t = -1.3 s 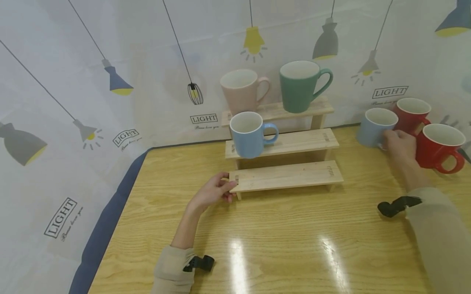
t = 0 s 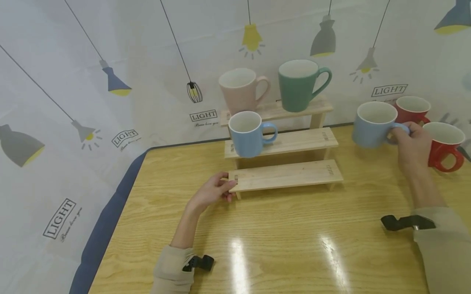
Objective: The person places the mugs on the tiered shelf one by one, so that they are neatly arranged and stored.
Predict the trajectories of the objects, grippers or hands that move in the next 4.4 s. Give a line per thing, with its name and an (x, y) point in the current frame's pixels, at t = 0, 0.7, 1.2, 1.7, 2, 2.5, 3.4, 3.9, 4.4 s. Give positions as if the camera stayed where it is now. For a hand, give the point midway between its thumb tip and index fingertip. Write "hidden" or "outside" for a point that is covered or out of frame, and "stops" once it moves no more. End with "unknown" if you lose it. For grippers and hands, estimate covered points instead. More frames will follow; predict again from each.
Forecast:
light blue mug: (374, 124) (368, 117) (343, 124) (330, 128) (330, 128) (315, 126) (303, 127) stops
right hand: (388, 133) (383, 126) (359, 133) (348, 135) (349, 134) (336, 129) (322, 125) (321, 124) (339, 126)

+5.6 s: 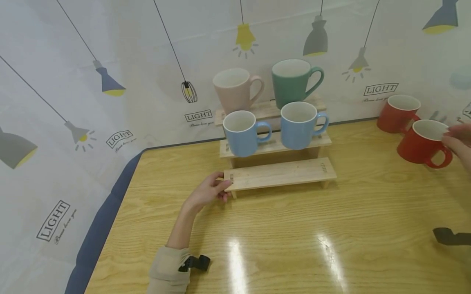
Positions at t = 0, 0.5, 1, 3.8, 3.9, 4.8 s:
red mug: (424, 142) (424, 142) (424, 142) hidden hidden (314, 166)

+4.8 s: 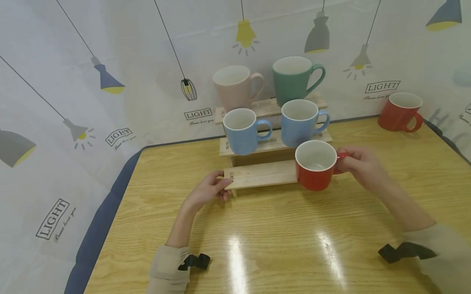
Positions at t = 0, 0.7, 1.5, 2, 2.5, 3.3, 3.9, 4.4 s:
red mug: (315, 165) (277, 169) (254, 169) (248, 169) stops
right hand: (333, 164) (299, 168) (276, 168) (270, 168) (269, 168) (273, 163) (295, 160) (329, 148)

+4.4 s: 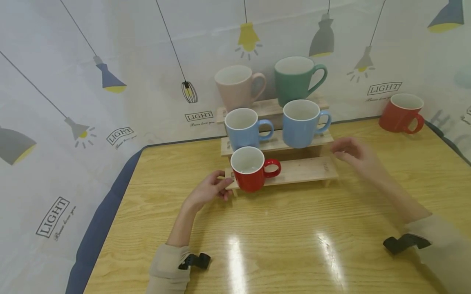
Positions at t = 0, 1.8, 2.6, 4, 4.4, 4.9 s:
red mug: (401, 113) (402, 113) (408, 120) hidden (376, 133) (354, 145)
right hand: (330, 149) (406, 124) (406, 127) unknown

